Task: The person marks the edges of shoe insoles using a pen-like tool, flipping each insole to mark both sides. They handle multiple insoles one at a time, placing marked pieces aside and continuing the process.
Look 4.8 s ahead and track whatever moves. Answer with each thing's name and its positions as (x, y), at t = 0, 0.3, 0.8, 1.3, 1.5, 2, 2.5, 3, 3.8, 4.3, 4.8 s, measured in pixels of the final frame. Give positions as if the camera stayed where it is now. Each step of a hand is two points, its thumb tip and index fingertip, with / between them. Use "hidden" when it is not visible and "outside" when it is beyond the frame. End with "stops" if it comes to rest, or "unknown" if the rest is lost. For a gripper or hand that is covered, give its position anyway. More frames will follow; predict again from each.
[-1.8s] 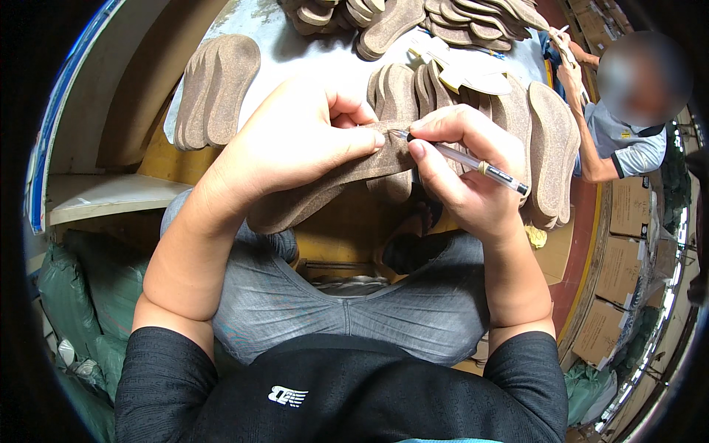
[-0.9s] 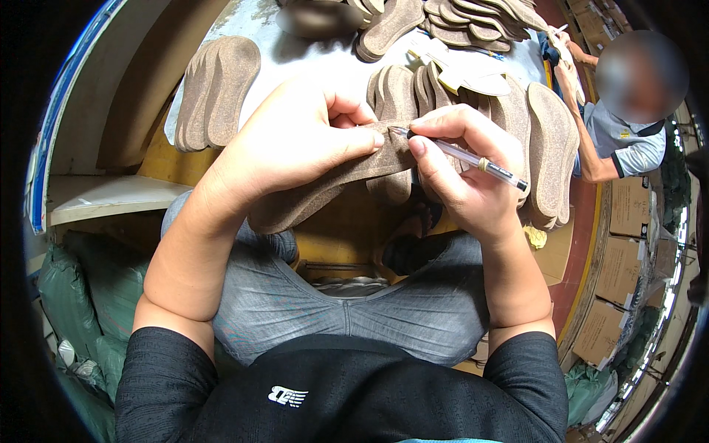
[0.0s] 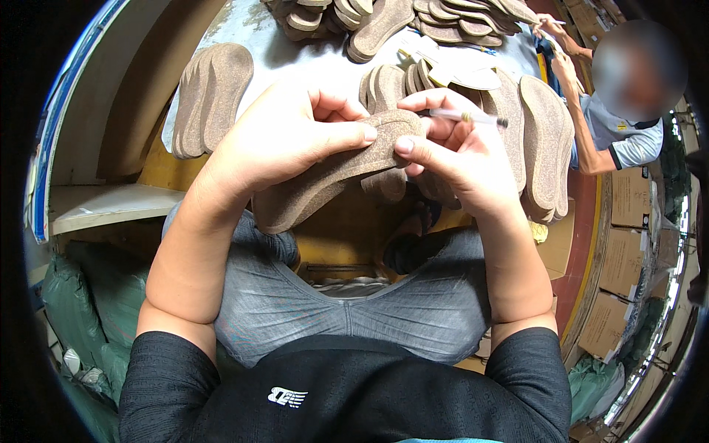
brown cork insole: (338, 167) (343, 143) (352, 123) (371, 70) (363, 66) (347, 69) (352, 69) stops
clear pen with black grip: (456, 115) (476, 109) (485, 106) (516, 109) (512, 114) (488, 144) (472, 145) stops
left hand: (372, 140)/(370, 132) (352, 80)/(358, 103) (342, 77)/(344, 74) (390, 93)/(407, 103) (329, 57)/(354, 45) (361, 66)/(380, 65) (362, 73)/(383, 68) (360, 76)/(378, 64) (363, 80)/(380, 64) (366, 79)/(384, 69) (366, 81)/(384, 71)
right hand: (400, 145)/(399, 110) (418, 122)/(419, 94) (435, 111)/(437, 85) (468, 92)/(471, 69) (449, 101)/(457, 76) (455, 134)/(442, 96) (427, 136)/(427, 108) (424, 135)/(426, 110) (429, 131)/(429, 110) (431, 133)/(430, 112) (436, 131)/(428, 112)

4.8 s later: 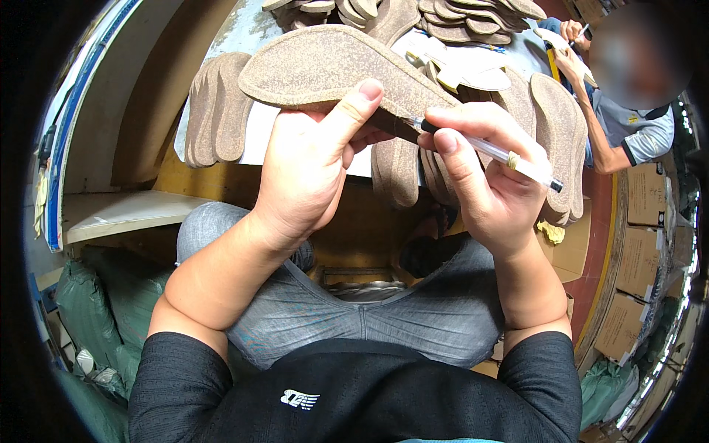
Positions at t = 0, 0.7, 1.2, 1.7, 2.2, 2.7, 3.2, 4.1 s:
brown cork insole: (358, 75) (355, 74) (354, 68) (348, 66) (347, 65) (340, 65) (341, 65) (365, 69)
clear pen with black grip: (483, 147) (508, 125) (494, 137) (492, 140) (491, 141) (487, 138) (489, 132) (533, 121)
left hand: (369, 87)/(387, 76) (336, 67)/(368, 68) (380, 102)/(391, 88) (380, 105)/(389, 86) (380, 103)/(390, 81) (377, 99)/(384, 80) (375, 100)/(380, 89) (397, 125)/(398, 104)
right hand: (443, 136)/(434, 117) (477, 115)/(459, 93) (451, 128)/(443, 109) (453, 132)/(442, 111) (454, 133)/(442, 115) (450, 133)/(438, 114) (451, 127)/(443, 106) (506, 85)/(498, 62)

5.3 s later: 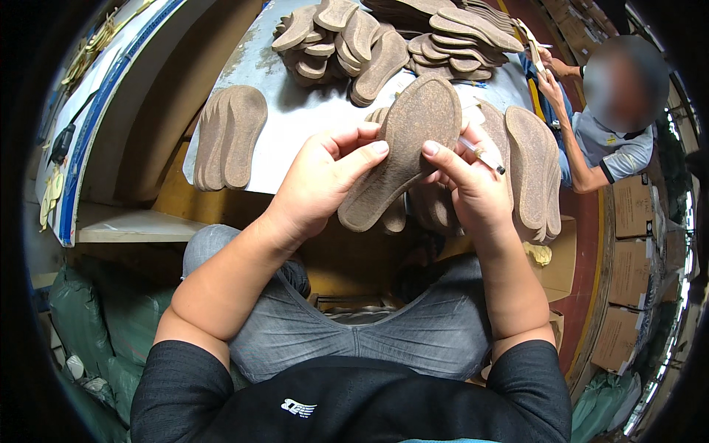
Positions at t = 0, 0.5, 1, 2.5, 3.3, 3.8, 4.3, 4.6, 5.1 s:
brown cork insole: (405, 150) (403, 151) (386, 145) (389, 136) (354, 109) stops
clear pen with black grip: (474, 151) (472, 156) (458, 153) (461, 147) (506, 155) (460, 197) stops
left hand: (382, 146)/(395, 135) (375, 145)/(392, 134) (363, 131)/(381, 124) (363, 126)/(359, 109) (338, 107)/(369, 109) (364, 127)/(390, 139) (365, 128)/(391, 136) (364, 127)/(391, 135) (357, 124)/(388, 134)
right hand: (427, 147)/(427, 118) (419, 156)/(421, 119) (414, 165)/(415, 118) (431, 140)/(419, 125) (472, 130)/(467, 105) (426, 185)/(424, 159) (429, 183)/(429, 164) (429, 183)/(427, 164) (427, 184)/(425, 169)

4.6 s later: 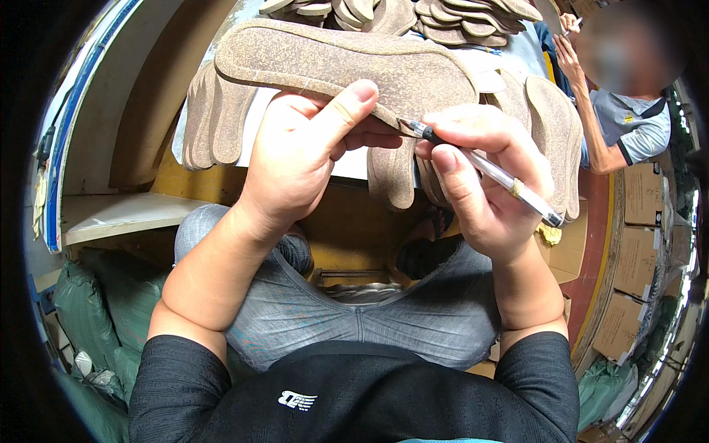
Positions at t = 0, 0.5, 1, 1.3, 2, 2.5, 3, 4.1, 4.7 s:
brown cork insole: (354, 72) (354, 71) (353, 71) (354, 70) (355, 72) (357, 71) (372, 84) (368, 75) (359, 79)
clear pen with black grip: (482, 165) (481, 170) (482, 163) (480, 166) (483, 164) (480, 168) (532, 119) (526, 137) (487, 143)
left hand: (363, 86)/(396, 96) (354, 83)/(392, 95) (358, 86)/(394, 102) (361, 89)/(393, 100) (365, 91)/(392, 107) (357, 89)/(391, 99) (343, 80)/(377, 76) (371, 97)/(387, 85) (384, 104)/(393, 99)
right hand: (442, 153)/(440, 131) (440, 155)/(438, 137) (432, 153)/(437, 132) (431, 157)/(436, 136) (434, 154)/(436, 134) (432, 159)/(435, 139) (500, 91)/(496, 67) (493, 125)/(475, 91) (440, 129)/(444, 90)

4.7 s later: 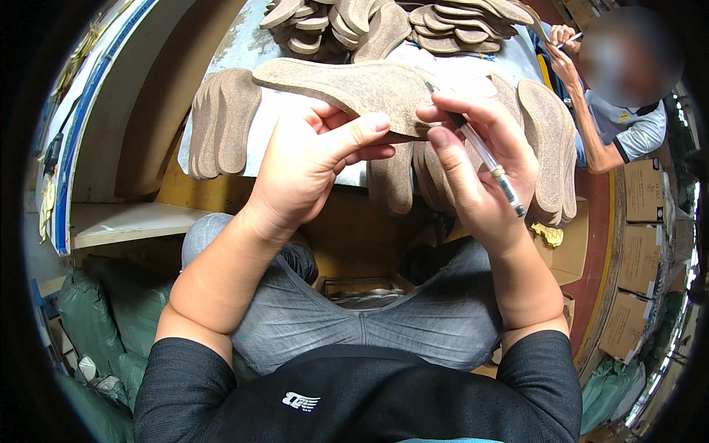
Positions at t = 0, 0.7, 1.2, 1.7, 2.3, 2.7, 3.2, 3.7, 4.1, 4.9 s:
brown cork insole: (357, 92) (361, 93) (360, 88) (362, 86) (361, 85) (360, 84) (367, 89) (372, 98) (373, 112) (354, 119)
clear pen with black grip: (479, 148) (484, 147) (483, 149) (480, 151) (478, 149) (478, 147) (525, 141) (503, 138) (491, 144) (489, 147)
left hand: (380, 115)/(389, 110) (379, 115)/(387, 108) (380, 119)/(388, 117) (379, 121)/(388, 121) (381, 121)/(390, 119) (381, 122)/(390, 118) (381, 122)/(390, 121) (386, 145)/(394, 113) (369, 120)/(388, 97) (361, 113)/(384, 98)
right hand: (434, 136)/(437, 99) (433, 140)/(431, 121) (425, 143)/(427, 126) (423, 147)/(426, 130) (422, 148)/(426, 131) (430, 142)/(427, 131) (484, 115)/(478, 89) (441, 122)/(441, 91) (424, 135)/(423, 100) (440, 119)/(439, 78)

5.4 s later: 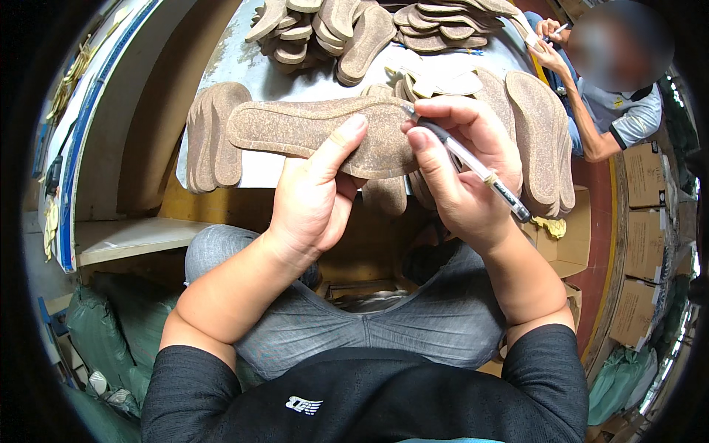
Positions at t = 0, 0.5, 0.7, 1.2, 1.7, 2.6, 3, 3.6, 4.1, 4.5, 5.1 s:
brown cork insole: (332, 133) (336, 140) (337, 141) (335, 141) (336, 139) (327, 138) (325, 137) (331, 136) (335, 139) (335, 139) (351, 133)
clear pen with black grip: (465, 156) (465, 153) (466, 152) (465, 153) (466, 155) (500, 163) (500, 163) (491, 171) (471, 167) (466, 167) (516, 147)
left hand: (354, 123)/(363, 102) (368, 136)/(379, 113) (367, 137)/(378, 113) (366, 136)/(379, 114) (367, 135)/(380, 113) (379, 152)/(387, 119) (376, 156)/(386, 122) (371, 142)/(387, 115) (369, 138)/(381, 116) (366, 138)/(384, 118) (344, 122)/(366, 103)
right hand: (412, 134)/(416, 108) (407, 137)/(417, 119) (408, 137)/(417, 119) (407, 138)/(416, 122) (409, 140)/(418, 124) (451, 144)/(469, 117) (453, 143)/(471, 115) (436, 148)/(451, 121) (413, 146)/(425, 125) (410, 147)/(421, 127) (461, 119)/(475, 99)

